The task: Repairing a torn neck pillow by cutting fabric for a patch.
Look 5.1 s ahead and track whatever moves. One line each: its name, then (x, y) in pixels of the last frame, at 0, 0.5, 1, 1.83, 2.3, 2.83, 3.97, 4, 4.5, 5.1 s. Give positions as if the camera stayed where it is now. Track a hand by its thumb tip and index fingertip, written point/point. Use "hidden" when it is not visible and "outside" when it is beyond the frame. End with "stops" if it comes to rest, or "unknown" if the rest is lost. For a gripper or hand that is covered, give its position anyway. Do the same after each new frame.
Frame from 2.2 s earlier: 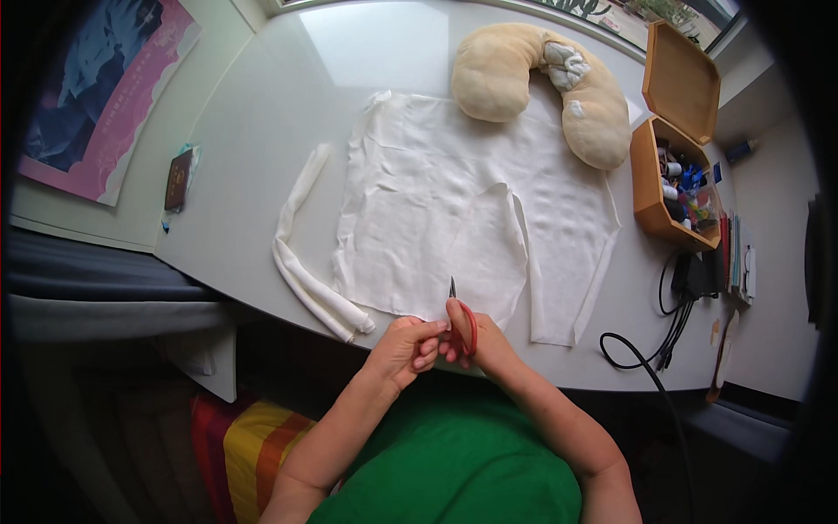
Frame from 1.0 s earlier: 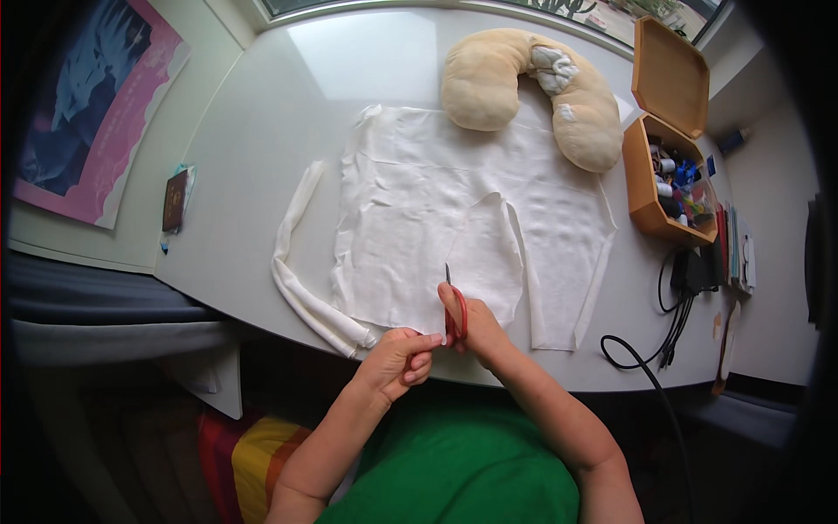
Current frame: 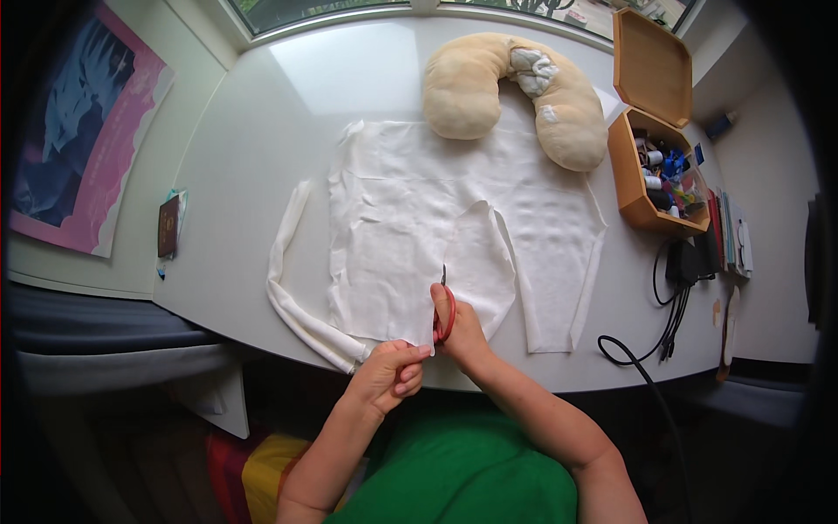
red-handled scissors: (446, 305) (444, 302) (442, 296) (445, 286) (444, 291) (447, 279) (451, 265) (452, 263) (455, 257) (452, 255)
left hand: (426, 345)/(407, 361) (423, 346)/(400, 367) (419, 349)/(403, 362) (416, 349)/(402, 361) (412, 350)/(396, 362) (411, 351)/(398, 362) (399, 348)/(392, 357) stops
right hand: (434, 281)/(430, 328) (438, 274)/(426, 316) (440, 266)/(427, 316) (437, 260)/(428, 306) (438, 266)/(421, 304) (442, 252)/(427, 289) (453, 237)/(433, 273) (454, 235)/(434, 271) (450, 230)/(437, 270) (451, 224)/(430, 266)

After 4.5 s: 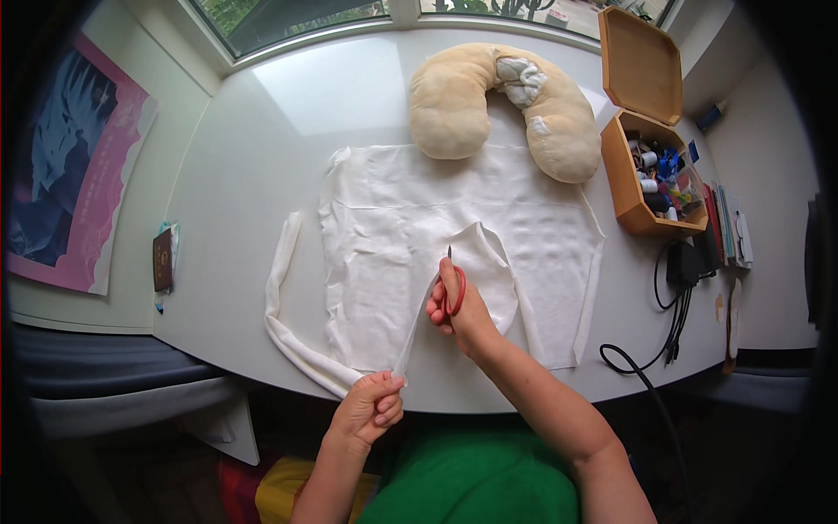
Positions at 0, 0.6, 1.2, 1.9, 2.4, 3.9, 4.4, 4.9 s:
red-handled scissors: (453, 283) (449, 280) (451, 281) (455, 272) (456, 264) (537, 394) (625, 301) (626, 294)
large white fabric sheet: (440, 221) (440, 220) (439, 218) hidden hidden (452, 209) stops
small white fabric piece: hidden hidden hidden hidden hidden (479, 383) (290, 282) (267, 279)
right hand: (446, 256)/(436, 297) (447, 250)/(428, 293) (443, 257)/(436, 296) (449, 250)/(443, 297) (448, 247)/(445, 290) (503, 405)/(514, 391) (606, 310)/(622, 300) (615, 306)/(624, 288)

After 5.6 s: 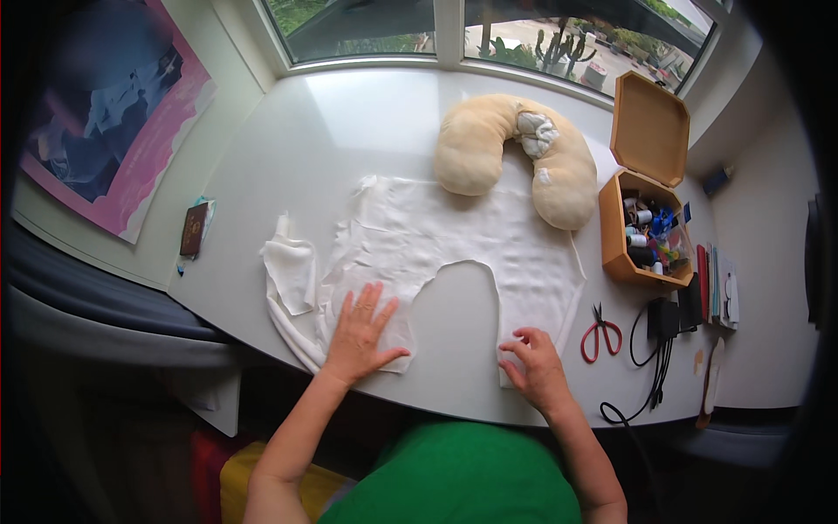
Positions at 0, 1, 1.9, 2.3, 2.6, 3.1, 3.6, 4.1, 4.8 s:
torn beige neck pillow: (522, 127) (522, 127) (522, 127) (524, 124) (532, 96) (465, 218) (466, 223) stops
left hand: (405, 349)/(391, 299) (394, 248)/(376, 216) (424, 179)/(414, 182) (456, 149)/(447, 160) (431, 124)/(431, 129) (372, 288)/(369, 271) (375, 280)/(376, 277) (362, 270)/(366, 264) (372, 283)/(370, 278)
right hand: (503, 366)/(505, 350) (525, 306)/(541, 278) (582, 207)/(587, 212) (579, 178)/(569, 184) (611, 178)/(595, 167) (536, 319)/(541, 299) (528, 296)/(538, 291) (556, 287)/(550, 277) (553, 297)/(557, 289)

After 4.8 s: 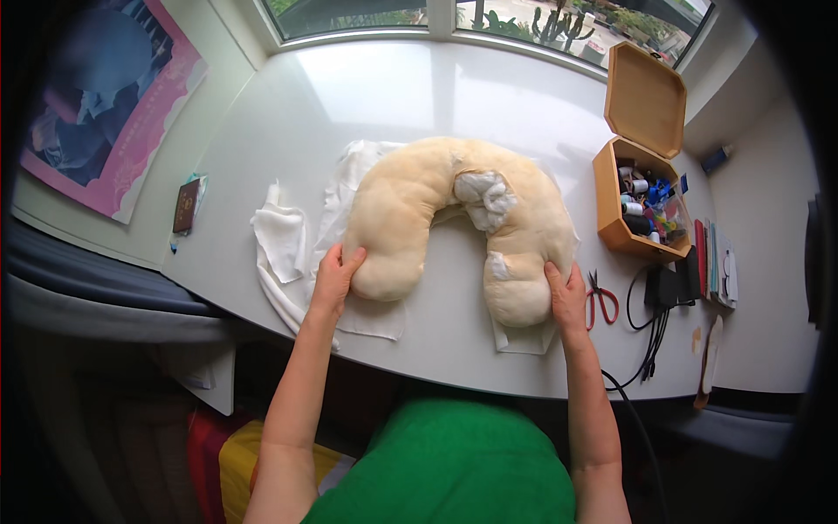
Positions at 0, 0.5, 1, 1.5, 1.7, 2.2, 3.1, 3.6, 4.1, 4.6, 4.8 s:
red-handled scissors: (598, 299) (598, 299) (598, 299) (598, 299) (598, 299) (598, 299) (598, 299) (598, 299) (597, 298) (586, 314) (586, 314)
large white fabric sheet: (375, 316) (375, 316) (334, 270) (334, 273) (337, 277) (380, 285) (401, 308) (439, 320) stops
torn beige neck pillow: (463, 191) (464, 194) (464, 194) (458, 196) (462, 194) (457, 174) (453, 177) (416, 184) (405, 197) stops
left hand: (363, 247)/(362, 243) (350, 255)/(350, 253) (381, 333)/(363, 310) (375, 331)/(372, 330) (392, 335)/(387, 337) (495, 325)/(496, 322) (438, 198)/(429, 168) (413, 222)/(387, 198) (378, 267)/(354, 237) (327, 324)/(322, 303) (326, 326)/(323, 306)
right hand: (548, 262)/(552, 255) (565, 289)/(567, 285) (566, 303)/(579, 286) (529, 291)/(568, 257) (543, 278)/(578, 246) (563, 196)/(570, 186) (466, 335)/(469, 295) (535, 297)/(537, 269) (593, 318)/(601, 297) (591, 326)/(598, 315) (588, 327)/(591, 320)

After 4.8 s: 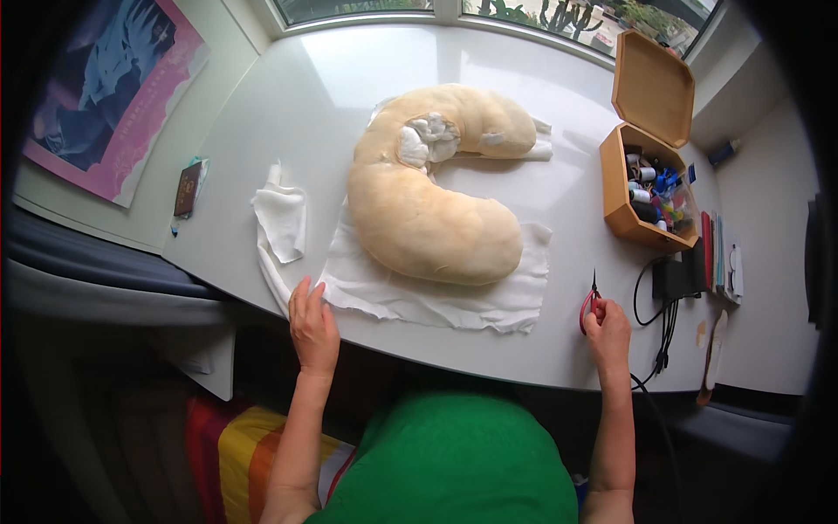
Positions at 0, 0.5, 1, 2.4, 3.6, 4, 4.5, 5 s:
red-handled scissors: (592, 300) (577, 294) (585, 290) (486, 364) (423, 341) (413, 341) (412, 325) (412, 325)
large white fabric sheet: (432, 301) (432, 301) (432, 301) (432, 300) (417, 295) (413, 295) (398, 287) (387, 282)
left hand: (324, 307)/(321, 287) (486, 350)/(496, 326) (496, 360)/(493, 351) (364, 295)/(366, 306) (344, 287)/(345, 298) (347, 286)/(353, 290) (342, 292)/(352, 298) (377, 293)/(379, 303)
right hand: (593, 314)/(596, 307) (569, 296)/(567, 295) (564, 299)/(566, 305) (478, 359)/(466, 370) (422, 325)/(419, 364) (411, 321)/(406, 362) (408, 308)/(413, 348) (409, 310)/(419, 349)

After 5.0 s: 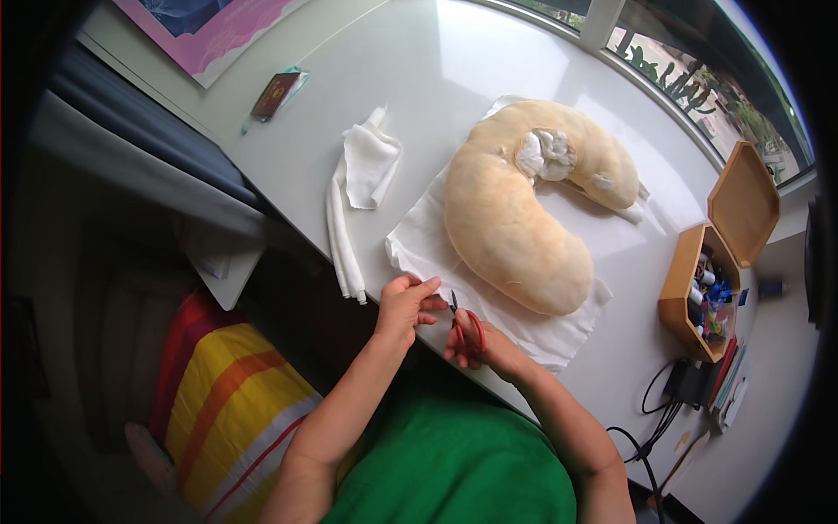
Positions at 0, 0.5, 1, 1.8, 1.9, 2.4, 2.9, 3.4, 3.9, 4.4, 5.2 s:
red-handled scissors: (463, 324) (464, 320) (459, 319) (457, 310) (458, 308) (457, 304) (451, 306) (446, 297) (446, 296) (446, 295) (443, 286)
large white fabric sheet: (448, 269) (446, 268) (444, 265) (438, 256) (437, 255) (436, 252) (439, 252) (436, 247) (435, 245) (436, 246) (437, 237)
left hand: (435, 275)/(430, 284) (437, 287)/(433, 280) (437, 288)/(434, 282) (438, 291)/(435, 288) (440, 293)/(436, 290) (431, 285)/(430, 289) (421, 257)/(391, 250) (416, 265)/(416, 255) (412, 260)/(417, 253) stops
right hand: (461, 306)/(450, 346) (459, 305)/(457, 346) (456, 298)/(451, 341) (451, 288)/(444, 331) (448, 284)/(440, 326) (446, 287)/(449, 325) (442, 287)/(443, 324) (440, 276)/(435, 319) (437, 277)/(435, 320) (437, 278)/(441, 321) (436, 264)/(437, 307)

